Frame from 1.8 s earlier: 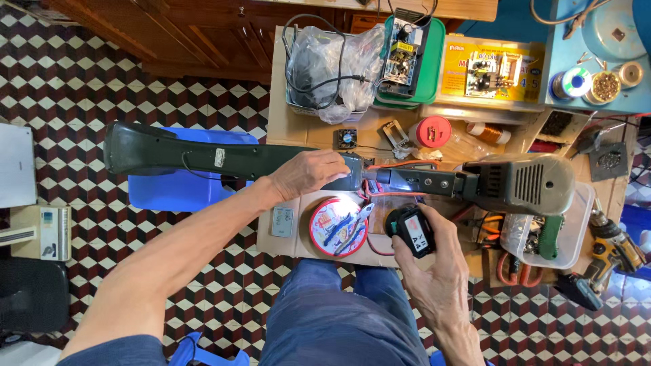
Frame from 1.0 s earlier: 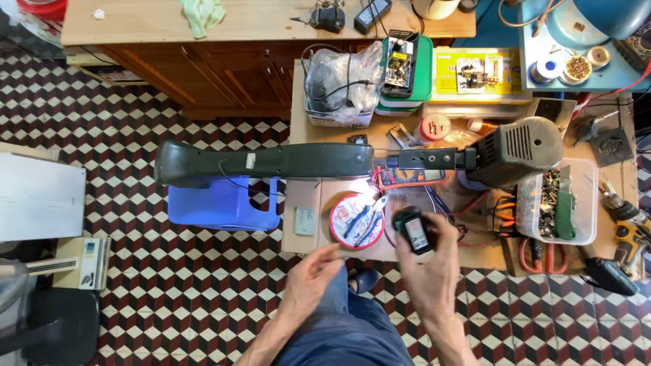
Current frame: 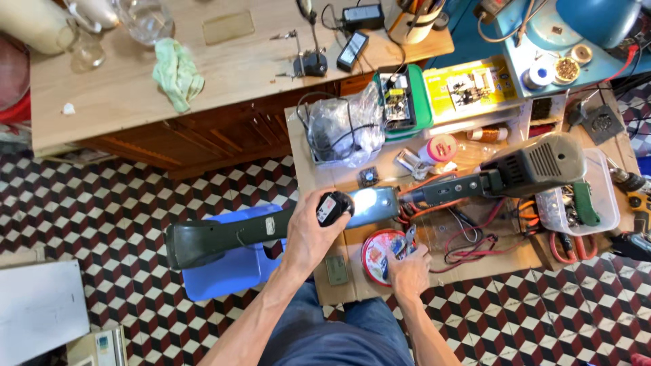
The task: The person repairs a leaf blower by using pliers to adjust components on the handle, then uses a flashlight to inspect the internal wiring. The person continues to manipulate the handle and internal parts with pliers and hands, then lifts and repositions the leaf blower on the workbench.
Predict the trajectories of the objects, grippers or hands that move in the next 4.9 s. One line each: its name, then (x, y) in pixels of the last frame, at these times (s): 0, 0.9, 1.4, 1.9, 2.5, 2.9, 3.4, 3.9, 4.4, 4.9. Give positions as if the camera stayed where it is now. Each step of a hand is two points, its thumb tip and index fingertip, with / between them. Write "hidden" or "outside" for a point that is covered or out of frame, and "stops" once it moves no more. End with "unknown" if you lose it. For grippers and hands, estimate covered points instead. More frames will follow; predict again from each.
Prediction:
black and gold headlamp flashlight: (333, 208) (328, 176) (359, 167) (317, 175) (331, 184) (328, 189) stops
blue-handled pliers: (406, 247) (406, 265) (401, 262) (398, 260) (385, 240) (387, 243) (400, 236) (358, 231) (393, 248) (406, 246)
left hand: (346, 215)/(332, 192) (332, 186)/(331, 161) (362, 180)/(363, 151) (325, 180)/(316, 179) (334, 187)/(330, 189) (337, 201)/(335, 184) (372, 223)/(375, 196) (360, 207)/(376, 201) (379, 207)/(377, 196) (379, 203)/(381, 198)
right hand: (386, 250)/(420, 245) (401, 258)/(387, 261) (392, 264)/(386, 275) (391, 261)/(386, 276) (379, 243)/(372, 256) (386, 243)/(380, 248) (401, 237)/(389, 242) (362, 228)/(345, 226) (389, 260)/(396, 258) (402, 257)/(409, 258)

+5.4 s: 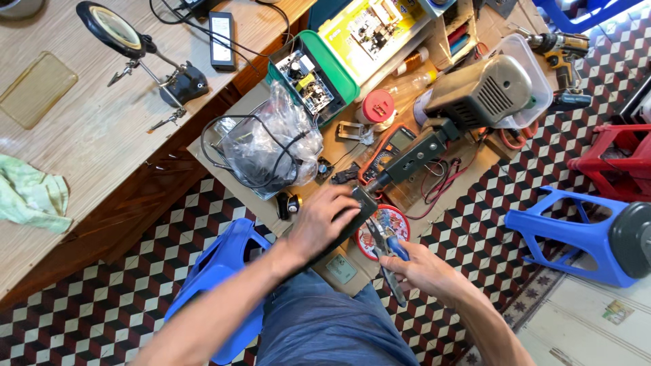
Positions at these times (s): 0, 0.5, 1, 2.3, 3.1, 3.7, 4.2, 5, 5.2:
long dark green leaf blower / fan column with motor head: (352, 206) (340, 213) (340, 213) (347, 216) (346, 213) (345, 210) (342, 211) (340, 219) (333, 214)
blue-handled pliers: (388, 254) (364, 238) (376, 239) (376, 235) (371, 223) (372, 231) (384, 223) (420, 266) (419, 278)
left hand: (353, 214)/(351, 207) (355, 222)/(365, 227) (371, 221)/(374, 229) (358, 227)/(345, 216) (356, 223)/(344, 212) (358, 222)/(342, 208) (364, 230)/(359, 205) (350, 227)/(340, 219) (347, 227)/(340, 220)
right hand: (383, 258)/(389, 268) (368, 255)/(373, 242) (396, 265)/(403, 249) (406, 242)/(397, 212) (395, 233)/(388, 204) (358, 213)/(380, 239) (384, 202)/(374, 229) (421, 284)/(402, 272) (421, 285)/(403, 285)

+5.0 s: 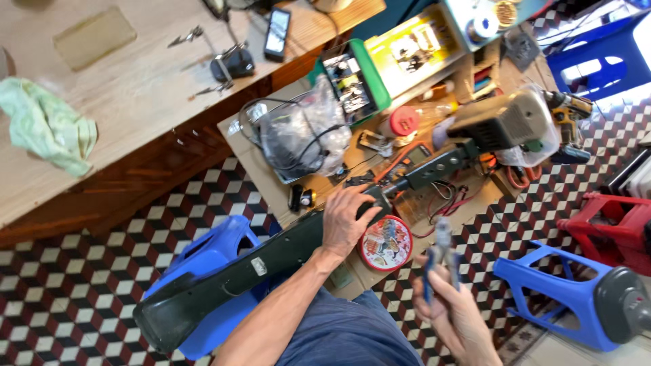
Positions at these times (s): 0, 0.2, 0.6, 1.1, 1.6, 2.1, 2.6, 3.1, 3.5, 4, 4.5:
blue-handled pliers: (440, 258) (432, 275) (425, 284) (404, 266) (399, 234) (397, 238) (383, 239) (388, 237) (390, 236) (395, 227) (373, 233)
left hand: (378, 211)/(371, 201) (376, 210)/(370, 202) (378, 213)/(376, 206) (379, 211)/(376, 202) (384, 220)/(355, 187) (380, 219)/(357, 184) (375, 218)/(355, 187) stops
right hand: (439, 274)/(420, 262) (434, 281)/(414, 280) (424, 297)/(418, 312) (408, 275)/(397, 277) (404, 238)/(392, 239) (400, 238)/(387, 245) (389, 247)/(365, 244) (394, 239)/(377, 248) (399, 240)/(375, 243) (403, 227)/(393, 239) (379, 239)/(359, 243)

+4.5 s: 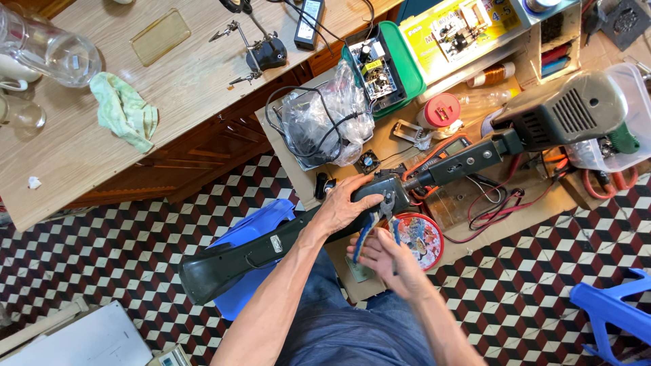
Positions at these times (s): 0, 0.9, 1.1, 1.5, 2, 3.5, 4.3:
blue-handled pliers: (378, 224) (384, 224) (410, 219) (383, 225) (402, 221) (423, 211) (414, 219)
right hand: (382, 231)/(364, 233) (390, 231)/(371, 234) (416, 219)/(402, 232) (389, 230)/(371, 232) (409, 227)/(390, 232) (426, 209)/(418, 223) (412, 218)/(409, 238)

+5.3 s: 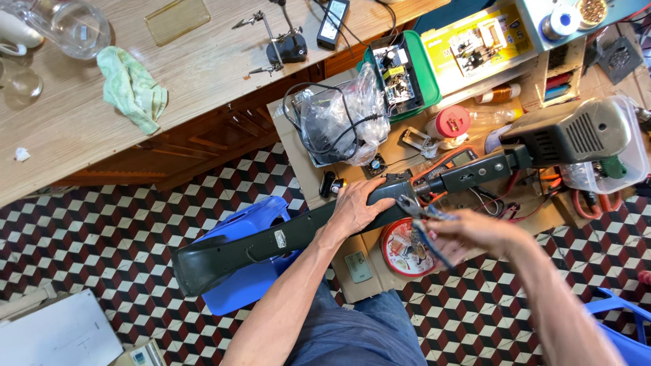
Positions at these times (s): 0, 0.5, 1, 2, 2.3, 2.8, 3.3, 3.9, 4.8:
long dark green leaf blower / fan column with motor head: (389, 196) (391, 202) (396, 206) (391, 199) (389, 201) (356, 209) (316, 303) outside (543, 351)
blue-handled pliers: (425, 222) (411, 256) (422, 238) stops
left hand: (392, 203)/(382, 180) (396, 206)/(394, 196) (401, 225)/(393, 192) (358, 233)/(357, 184) (358, 236)/(357, 186) (323, 261)/(298, 214) outside outside (524, 352)/(508, 317)
right hand: (431, 227)/(430, 240) (416, 263)/(417, 266) (502, 186)/(478, 181) (530, 148)/(497, 156) (529, 147)/(496, 153) (520, 117)/(489, 113) (433, 169)/(405, 152) outside outside

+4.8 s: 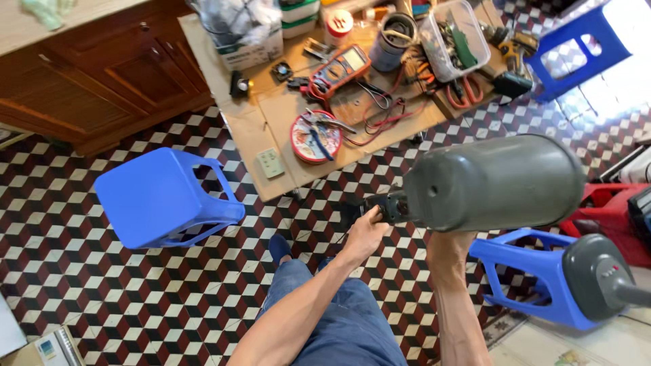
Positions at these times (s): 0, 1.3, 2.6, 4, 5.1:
long dark green leaf blower / fan column with motor head: (392, 208) (400, 204) (410, 208) (400, 194) (419, 200)
left hand: (386, 226)/(378, 204) (389, 213)/(387, 216) (387, 210)/(382, 218) (410, 224)/(414, 195) (401, 209)/(407, 180)
right hand: (443, 200)/(456, 188) (436, 212)/(454, 211) (436, 206)/(440, 203) (430, 205)/(432, 205) (457, 252)/(478, 245)

